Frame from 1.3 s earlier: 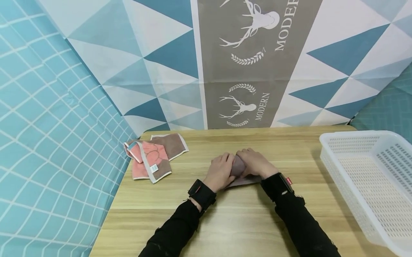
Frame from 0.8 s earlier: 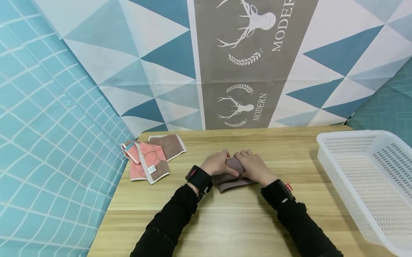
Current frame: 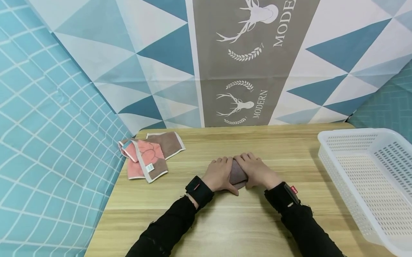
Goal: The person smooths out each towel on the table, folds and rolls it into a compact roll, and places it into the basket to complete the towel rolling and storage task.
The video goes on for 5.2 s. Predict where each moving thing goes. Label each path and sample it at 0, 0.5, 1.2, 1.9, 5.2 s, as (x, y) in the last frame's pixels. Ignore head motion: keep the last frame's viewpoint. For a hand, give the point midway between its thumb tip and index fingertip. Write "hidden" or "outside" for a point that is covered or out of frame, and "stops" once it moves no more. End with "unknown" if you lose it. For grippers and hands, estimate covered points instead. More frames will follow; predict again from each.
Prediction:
plain mauve towel: (237, 173) (237, 172) (242, 178) (288, 175) (338, 198)
left hand: (233, 177) (231, 173) (236, 170) (281, 154) (354, 176)
right hand: (237, 173) (236, 173) (241, 169) (289, 154) (351, 166)

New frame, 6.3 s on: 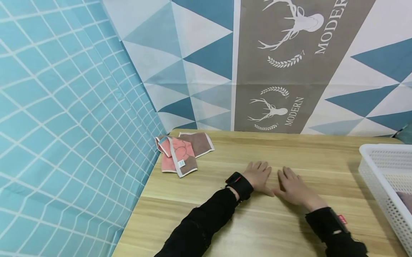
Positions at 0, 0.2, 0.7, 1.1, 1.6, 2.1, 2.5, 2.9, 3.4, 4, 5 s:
pink and brown bear towel: (183, 152) (183, 152) (183, 152) (183, 152) (200, 154) (207, 152) (212, 152) (227, 155) (241, 160) (244, 162) (248, 169)
left hand: (272, 183) (261, 180) (231, 168) (223, 169) (225, 171) (209, 165) (196, 163) (195, 167) (188, 177) (189, 179) (173, 159)
right hand: (273, 182) (259, 177) (243, 172) (232, 170) (224, 164) (234, 164) (259, 166) (287, 166) (308, 176) (313, 178) (339, 165)

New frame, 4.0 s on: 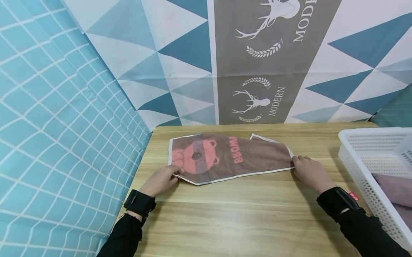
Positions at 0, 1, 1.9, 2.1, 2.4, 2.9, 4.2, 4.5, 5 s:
pink and brown bear towel: (229, 156) (233, 164) (235, 168) (235, 166) (235, 166) (233, 165) (235, 175) (233, 173) (232, 169)
left hand: (175, 178) (154, 160) (164, 143) (168, 139) (176, 173) (167, 196) (161, 172) (161, 162) (164, 155)
right hand: (296, 167) (319, 154) (310, 134) (299, 138) (294, 168) (296, 194) (310, 183) (303, 167) (293, 152)

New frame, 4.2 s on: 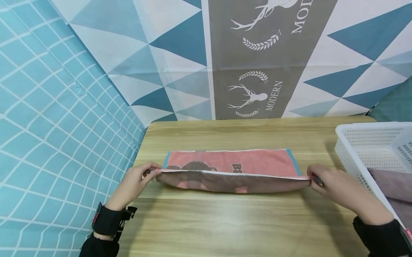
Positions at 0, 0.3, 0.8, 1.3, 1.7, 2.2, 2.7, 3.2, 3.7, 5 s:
pink and brown bear towel: (232, 173) (230, 170) (229, 166) (230, 165) (231, 165) (231, 165) (230, 166) (230, 166) (237, 163) (244, 161)
left hand: (155, 171) (156, 160) (159, 153) (162, 151) (179, 170) (191, 173) (169, 173) (159, 175) (171, 182) (184, 179)
right hand: (308, 179) (300, 163) (291, 148) (285, 143) (252, 165) (228, 168) (278, 166) (286, 166) (295, 161) (176, 167)

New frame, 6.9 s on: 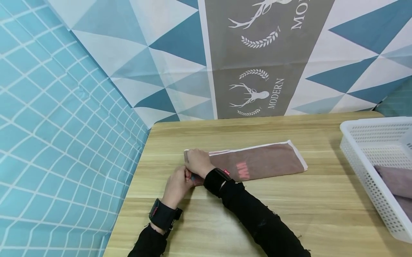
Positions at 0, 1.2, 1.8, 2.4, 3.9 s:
pink and brown bear towel: (244, 163) (245, 165) (239, 169) (242, 172) (243, 179)
left hand: (185, 181) (189, 181) (183, 182) (193, 179) (194, 180)
right hand: (185, 162) (192, 165) (185, 166) (192, 166) (197, 167)

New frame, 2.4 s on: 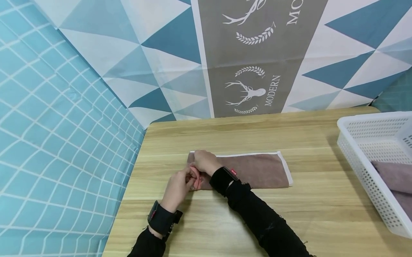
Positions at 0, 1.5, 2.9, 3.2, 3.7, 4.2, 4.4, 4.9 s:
pink and brown bear towel: (239, 171) (240, 178) (219, 184) (220, 185) (225, 193) (213, 195) (212, 195) (207, 190)
left hand: (191, 179) (191, 181) (198, 181) (200, 181) (200, 180) (198, 177) (198, 177) (194, 167)
right hand: (189, 166) (194, 167) (199, 161) (201, 161) (203, 162) (214, 168) (214, 168) (205, 169)

